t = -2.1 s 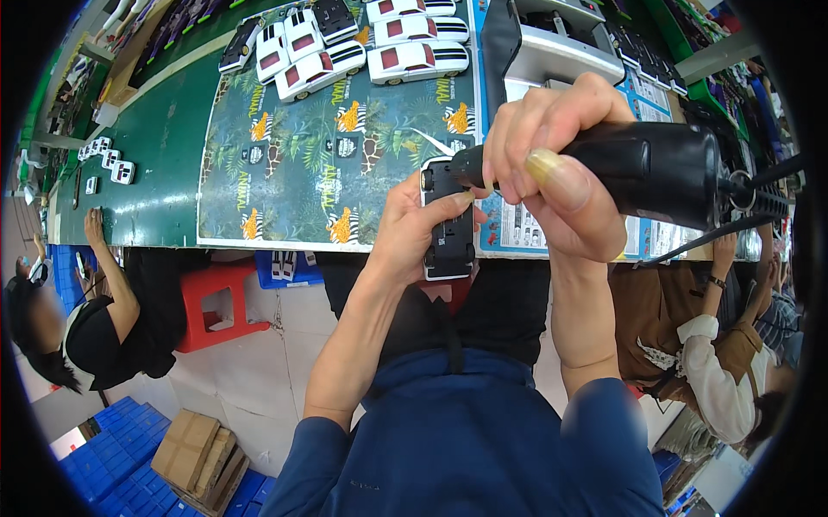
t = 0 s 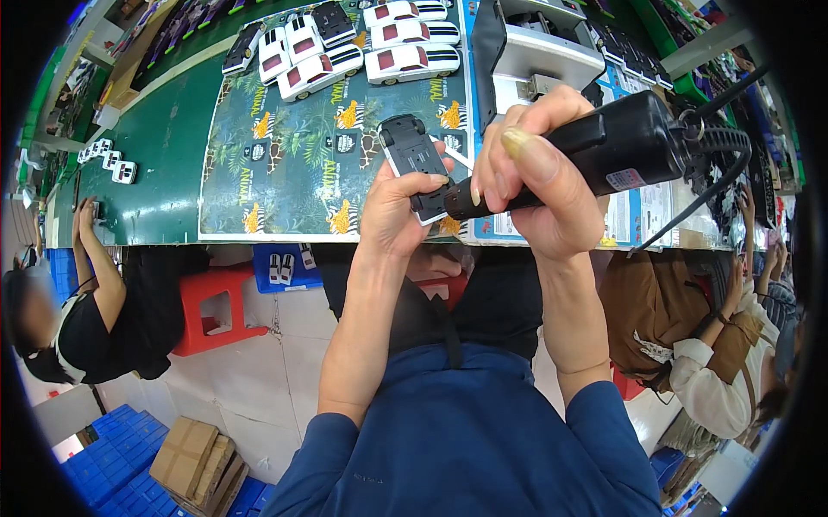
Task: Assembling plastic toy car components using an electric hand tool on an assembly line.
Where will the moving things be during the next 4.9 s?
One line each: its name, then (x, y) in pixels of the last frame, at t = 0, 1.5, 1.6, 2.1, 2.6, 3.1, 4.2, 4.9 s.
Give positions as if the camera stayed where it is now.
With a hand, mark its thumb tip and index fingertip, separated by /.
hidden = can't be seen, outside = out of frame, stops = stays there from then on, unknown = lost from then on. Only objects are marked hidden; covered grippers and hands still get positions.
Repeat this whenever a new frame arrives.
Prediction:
black electric screwdriver: (576, 155) (634, 211) (636, 214) (735, 296) (741, 298) (707, 271) (637, 75) (564, 136)
white toy car with black underside: (414, 168) (164, 170) (137, 176) stops
white toy car with black underside: hidden hidden hidden hidden (566, 122) (626, 92) (434, 190) (432, 193)
left hand: (437, 182)/(429, 142) (242, 192)/(193, 141) (270, 201)/(222, 156) (628, 112)/(636, 95) (581, 139)/(577, 104) (632, 107)/(617, 58) (447, 172)/(446, 151) (456, 183)/(452, 158)
right hand: (508, 155)/(522, 147) (678, 214)/(658, 191) (681, 219)/(658, 196) (730, 336)/(736, 291) (736, 339)/(743, 299) (741, 292)/(727, 259) (597, 35)/(606, 50) (502, 126)/(518, 113)

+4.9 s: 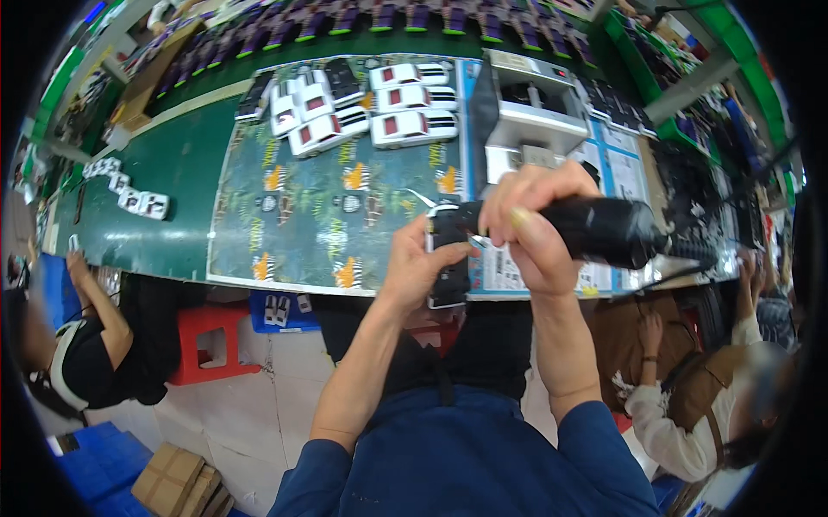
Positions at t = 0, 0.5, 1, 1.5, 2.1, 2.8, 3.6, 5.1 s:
black electric screwdriver: (563, 226) (543, 270) (682, 195) (643, 175) (594, 292) (546, 275) (592, 369) (685, 345)
white toy car with black underside: (147, 204) (147, 204) (147, 204) (147, 204) (147, 204) (147, 204) (147, 204) (234, 196)
white toy car with black underside: (448, 256) (456, 270) (435, 242) (432, 241) (437, 235) (432, 227) (257, 198) (143, 188)
left hand: (469, 248)/(466, 225) (489, 253)/(489, 238) (445, 252)/(442, 212) (447, 251)/(437, 212) (453, 243)/(443, 205) (442, 235)/(440, 206) (274, 238)/(262, 184) (258, 221)/(224, 197)
right hand: (516, 218)/(528, 205) (567, 229)/(567, 215) (640, 149)/(647, 151) (590, 129)/(593, 145) (563, 240)/(551, 233) (507, 269)/(516, 248) (620, 308)/(609, 279) (682, 338)/(673, 310)

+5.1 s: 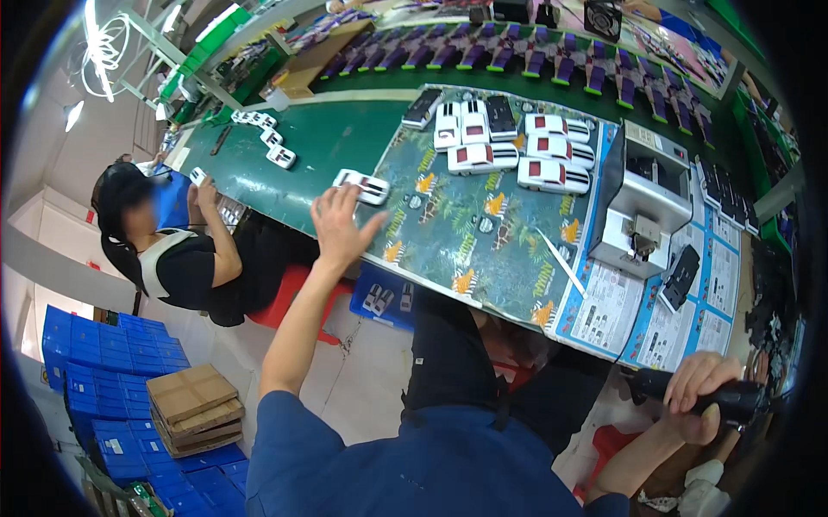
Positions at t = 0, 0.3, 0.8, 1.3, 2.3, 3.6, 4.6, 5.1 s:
black electric screwdriver: (699, 394) (682, 378) (669, 369) (662, 304) (658, 283) (680, 228) stops
white toy car with black underside: (362, 187) (411, 208) (340, 184) (396, 252) (398, 289) (340, 267) (304, 219) (305, 219)
left hand: (377, 214)/(351, 186) (419, 247)/(400, 210) (343, 208)/(323, 160) (365, 242)/(407, 240) (360, 273)/(407, 271) (332, 262)/(342, 251) (296, 211)/(306, 205) (298, 212)/(308, 208)
right hand: (709, 411)/(710, 382) (696, 399)/(696, 371) (692, 386)/(691, 362) (681, 293)/(685, 258) (662, 280)/(686, 246) (353, 258)/(335, 221) (320, 208)/(299, 174) (323, 203)/(305, 173)

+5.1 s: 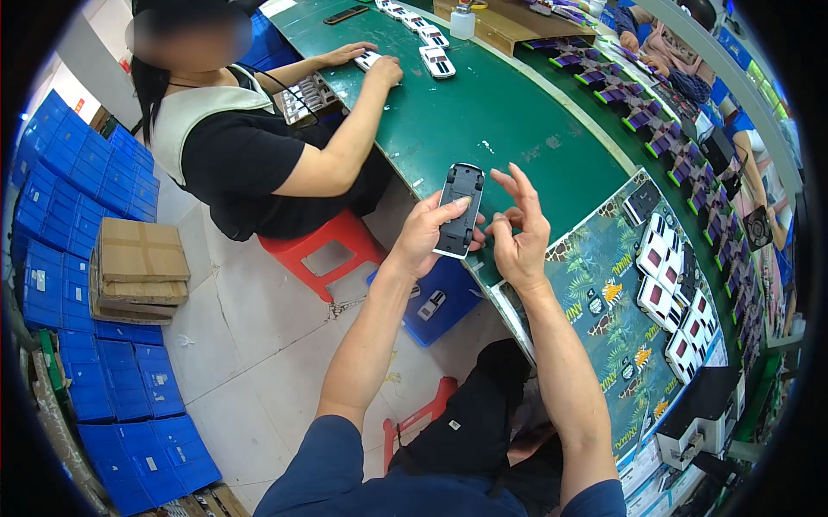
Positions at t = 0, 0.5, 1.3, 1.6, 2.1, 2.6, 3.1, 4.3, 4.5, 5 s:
left hand: (463, 199)/(471, 199) (464, 199)/(471, 200) (420, 170)/(464, 182) (415, 171)/(463, 185) (410, 168)/(467, 186) (403, 167)/(467, 187) (401, 166)/(468, 186) (406, 166)/(470, 190) stops
right hand: (503, 217)/(517, 168) (499, 218)/(502, 170) (497, 231)/(486, 202) (497, 225)/(489, 198) (512, 219)/(508, 188) (516, 212)/(484, 203) (531, 207)/(500, 202) (517, 206)/(521, 162) (504, 209)/(509, 160) (521, 201)/(519, 172)

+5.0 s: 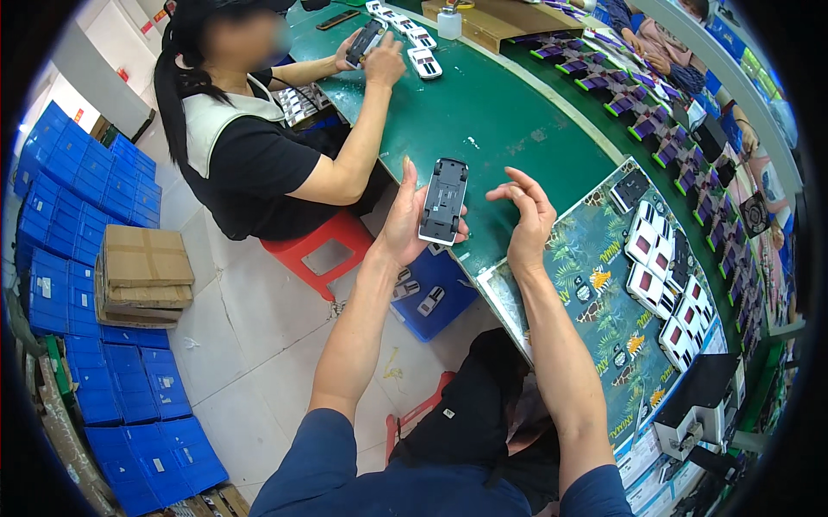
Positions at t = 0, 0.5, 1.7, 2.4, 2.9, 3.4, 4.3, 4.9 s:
black electric screwdriver: (714, 460) (714, 460) hidden hidden outside outside hidden hidden
white toy car with black underside: (444, 202) (462, 176) (613, 167) stops
white toy car with black underside: hidden (674, 469) (674, 469) (656, 401) (632, 343) (559, 377) (594, 392) (608, 431)
left hand: (399, 162)/(460, 190) (473, 151)/(486, 164) (723, 353)/(733, 344) (673, 463)/(683, 453) (650, 351)/(645, 348) (581, 365)/(586, 365) (621, 378)/(625, 377) (631, 431)/(632, 425)
right hand: (507, 192)/(505, 165) (517, 282)/(511, 265) (717, 473)/(718, 469) unknown

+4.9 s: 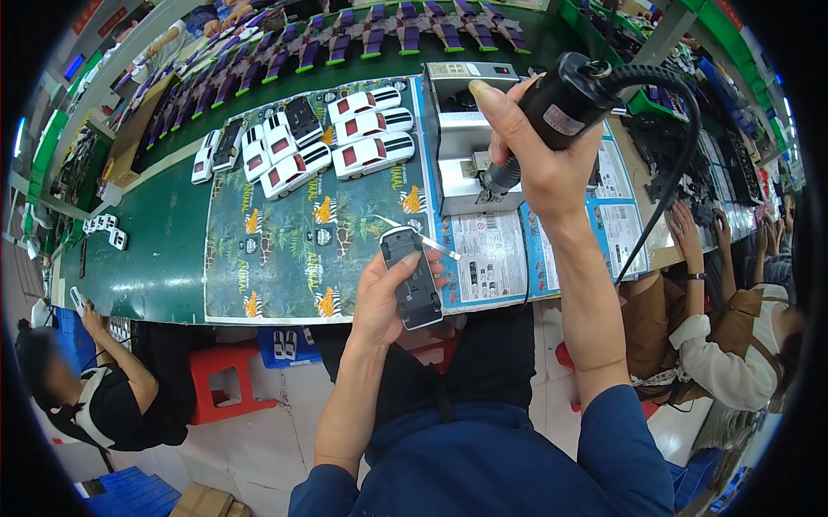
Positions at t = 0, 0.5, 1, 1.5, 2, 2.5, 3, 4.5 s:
black electric screwdriver: (546, 119) (552, 206) (515, 221) (501, 222) (584, 196) (559, 131) (545, 270) (566, 274)
white toy car with black underside: (411, 278) (408, 289) (405, 287) (400, 276) (399, 277) (405, 279) (393, 278) (215, 256)
left hand: (414, 257)/(420, 248) (427, 259)/(426, 243) (431, 262)/(432, 245) (430, 265)/(433, 249) (408, 258)/(410, 239) (408, 290)/(397, 239) (419, 272)/(403, 226) (250, 278)/(227, 220)
right hand: (487, 100)/(500, 123) (542, 167)/(533, 164) (476, 201)/(477, 196) (421, 244)/(449, 224) (593, 164)/(571, 171) (494, 109)/(504, 124) (528, 261)/(511, 253) (603, 283)/(581, 253)

